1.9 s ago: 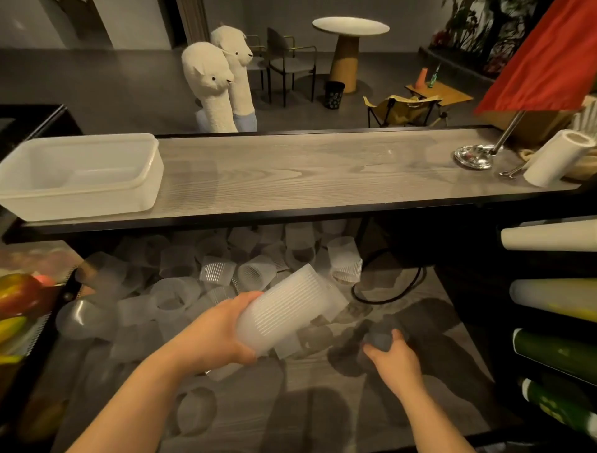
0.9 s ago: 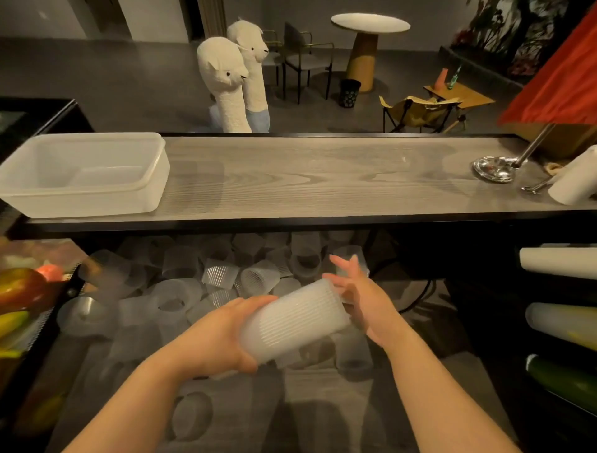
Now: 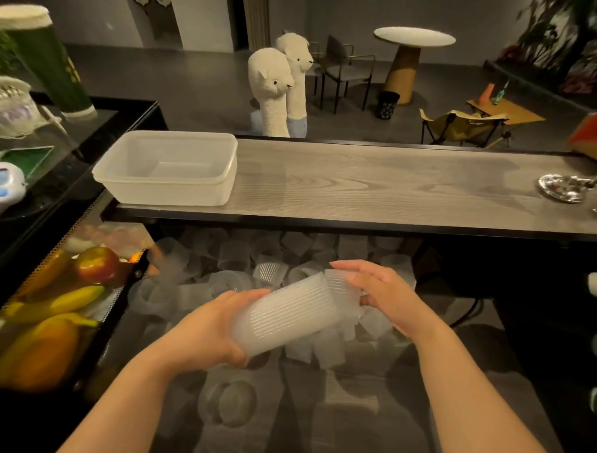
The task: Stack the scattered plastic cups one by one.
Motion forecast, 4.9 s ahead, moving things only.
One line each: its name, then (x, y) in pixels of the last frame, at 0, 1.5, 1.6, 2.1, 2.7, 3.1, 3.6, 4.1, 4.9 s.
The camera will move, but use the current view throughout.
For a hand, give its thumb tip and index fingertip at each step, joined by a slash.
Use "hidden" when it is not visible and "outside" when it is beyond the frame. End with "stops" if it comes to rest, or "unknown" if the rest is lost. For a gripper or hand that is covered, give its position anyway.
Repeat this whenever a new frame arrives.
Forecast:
tall stack of translucent plastic cups: (283, 318) (242, 319) (239, 315) (230, 297) (215, 300) (200, 308) (192, 307) (165, 298) (153, 335)
ribbed plastic cup: hidden (309, 288) (302, 282) (282, 257) hidden hidden hidden hidden hidden
ribbed plastic cup: (328, 348) (328, 348) (328, 348) (328, 348) (328, 348) (294, 337) (221, 271) hidden hidden
ribbed plastic cup: hidden hidden (232, 350) (232, 350) (232, 350) (232, 350) (232, 350) (228, 346) (238, 299)
left hand: (248, 362)/(270, 289) (207, 365)/(228, 294) (206, 362)/(225, 289) (207, 348)/(216, 280) (189, 353)/(195, 280) (169, 362)/(182, 289) (155, 363)/(174, 286) (144, 356)/(148, 281) (117, 391)/(136, 312)
right hand: (347, 271)/(330, 262) (317, 282)/(307, 267) (309, 278)/(309, 258) (304, 265)/(289, 243) (286, 274)/(282, 255) (296, 344)/(293, 333) (239, 261)/(238, 240) (220, 352)/(258, 326) (249, 283)/(249, 273)

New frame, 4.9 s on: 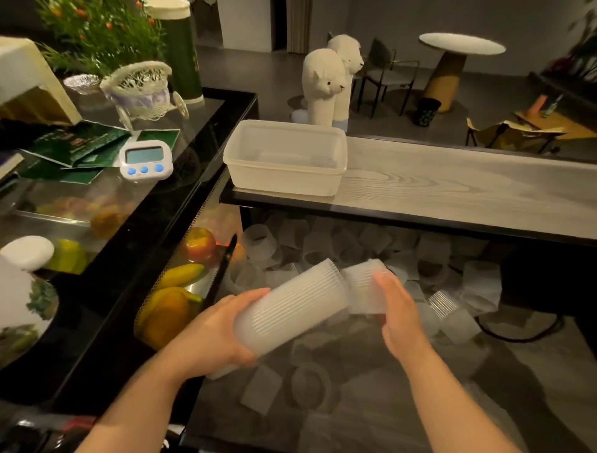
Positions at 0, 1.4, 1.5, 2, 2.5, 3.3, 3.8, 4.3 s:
tall stack of translucent plastic cups: (285, 313) (255, 309) (255, 310) (273, 311) (259, 297) (270, 314) (290, 313) (281, 309)
ribbed plastic cup: (311, 385) (311, 385) (335, 351) (344, 259) hidden hidden hidden hidden
ribbed plastic cup: hidden hidden hidden hidden hidden (372, 264) (374, 249) (336, 256)
left hand: (257, 362)/(270, 290) (233, 366)/(231, 287) (230, 369)/(232, 289) (242, 375)/(253, 293) (238, 367)/(237, 285) (244, 381)/(250, 298) (264, 379)/(272, 296) (257, 377)/(263, 292)
right hand: (373, 273)/(366, 263) (337, 374)/(333, 371) (348, 353)/(338, 348) (339, 268)/(330, 266) (308, 270)/(300, 282) (384, 255)/(382, 235) (396, 249)/(397, 240) (361, 260)/(341, 240)

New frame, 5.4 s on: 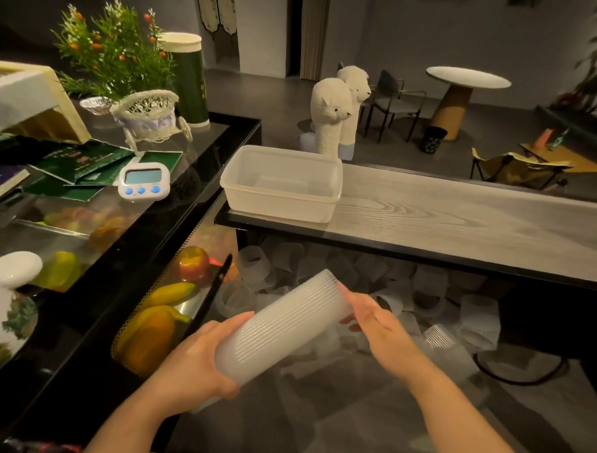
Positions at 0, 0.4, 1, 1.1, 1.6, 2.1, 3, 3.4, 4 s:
tall stack of translucent plastic cups: (276, 333) (269, 324) (319, 335) (329, 334) (366, 348) (399, 349) (432, 376) (474, 386) (459, 380)
ribbed plastic cup: (386, 303) (383, 307) (412, 304) (422, 306) (465, 309) hidden hidden hidden hidden
ribbed plastic cup: (479, 321) (479, 321) (479, 321) (480, 321) (485, 318) (489, 315) (500, 313) (515, 349) (512, 352)
left hand: (241, 391)/(254, 314) (238, 382)/(244, 302) (278, 384)/(299, 310) (289, 383)/(310, 311) (324, 394)/(347, 322) (365, 400)/(378, 326) (414, 441)/(404, 352) (437, 434)/(446, 356) (416, 426)/(429, 352)
right hand: (353, 300)/(334, 284) (389, 318)/(395, 297) (416, 307)/(414, 290) (422, 309)/(415, 295) (467, 311)/(455, 302) (486, 322)/(482, 309) (529, 324)/(523, 303) (543, 335)/(521, 309) (531, 331)/(513, 313)

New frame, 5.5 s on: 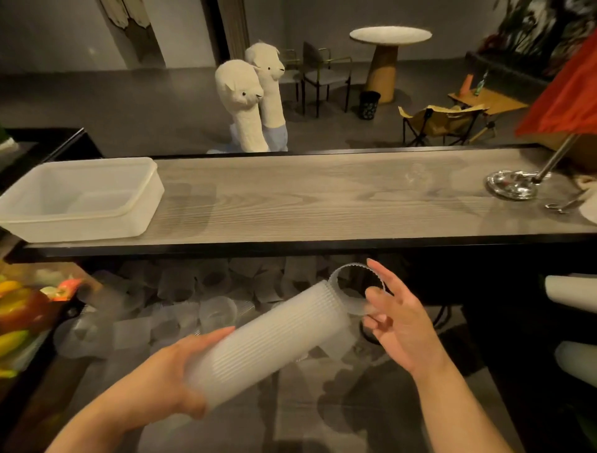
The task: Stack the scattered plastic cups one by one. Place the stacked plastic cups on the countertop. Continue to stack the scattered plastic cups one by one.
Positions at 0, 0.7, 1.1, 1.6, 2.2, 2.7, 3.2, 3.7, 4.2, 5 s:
tall stack of translucent plastic cups: (261, 349) (252, 352) (209, 178) (155, 109) (144, 121) stops
short stack of translucent plastic cups: hidden hidden hidden hidden (245, 330) (245, 330) (220, 354) (217, 375) (191, 366) (230, 334)
ribbed plastic cup: (356, 289) (339, 287) hidden hidden hidden hidden hidden hidden hidden hidden
ribbed plastic cup: hidden hidden hidden hidden (276, 348) (276, 348) (263, 320) (244, 362) (181, 373) hidden
ribbed plastic cup: hidden hidden hidden hidden hidden (325, 329) (325, 329) (325, 329) (325, 329) (303, 317)
left hand: (204, 411)/(238, 325) (188, 433)/(215, 317) (210, 297)/(155, 208) (122, 230)/(80, 192) (211, 322)/(194, 284) (231, 327)/(212, 288) (227, 379)/(198, 317) (232, 417)/(200, 329) (176, 409)/(184, 346) (236, 364)/(218, 297)
right hand: (369, 288)/(365, 262) (335, 255)/(303, 264) (160, 275)/(221, 195) (141, 167)/(176, 100) (241, 280)/(247, 251) (300, 378)/(287, 372) (271, 325)/(270, 349) (258, 371)/(244, 364) (221, 349)/(207, 347) (295, 331)/(302, 300)

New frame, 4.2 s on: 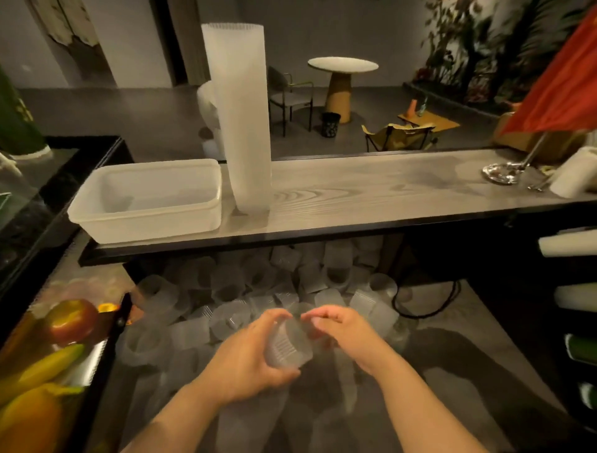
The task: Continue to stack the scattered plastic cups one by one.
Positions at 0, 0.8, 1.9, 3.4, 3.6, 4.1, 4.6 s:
short stack of translucent plastic cups: (285, 344) (301, 317) (304, 353) (267, 365) (264, 371) (248, 365) (263, 358)
ribbed plastic cup: (373, 311) (355, 298) hidden hidden hidden hidden hidden
ribbed plastic cup: hidden hidden hidden hidden (293, 330) (310, 325) (280, 334)
left hand: (301, 373)/(295, 317) (325, 337)/(294, 281) (332, 378)/(308, 314) (287, 403)/(254, 332) (281, 403)/(252, 339) (261, 395)/(231, 341) (274, 383)/(250, 318)
right hand: (312, 323)/(303, 322) (352, 310)/(351, 283) (366, 301)/(376, 294) (263, 350)/(255, 331) (252, 348)/(247, 338) (321, 329)/(320, 323) (286, 334)/(273, 330)

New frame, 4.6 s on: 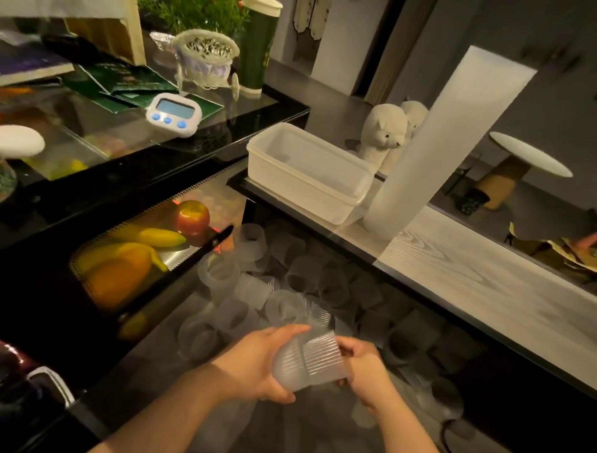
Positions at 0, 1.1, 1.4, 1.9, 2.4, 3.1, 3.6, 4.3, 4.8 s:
short stack of translucent plastic cups: (295, 364) (302, 331) (299, 340) (311, 349) (289, 352) (254, 345) (322, 354) hidden hidden
ribbed plastic cup: hidden hidden hidden hidden (314, 365) (303, 356) (394, 350) hidden hidden
left hand: (295, 397)/(312, 321) (302, 364)/(315, 302) (299, 374)/(313, 313) (314, 389)/(317, 298) (291, 394)/(302, 319) (256, 384)/(268, 301) (322, 384)/(350, 311) unknown
right hand: (327, 361)/(319, 347) (334, 335)/(333, 318) (349, 331)/(348, 322) (345, 337)/(342, 325) (322, 349)/(318, 328) (296, 383)/(301, 371) (362, 365)/(375, 364) unknown

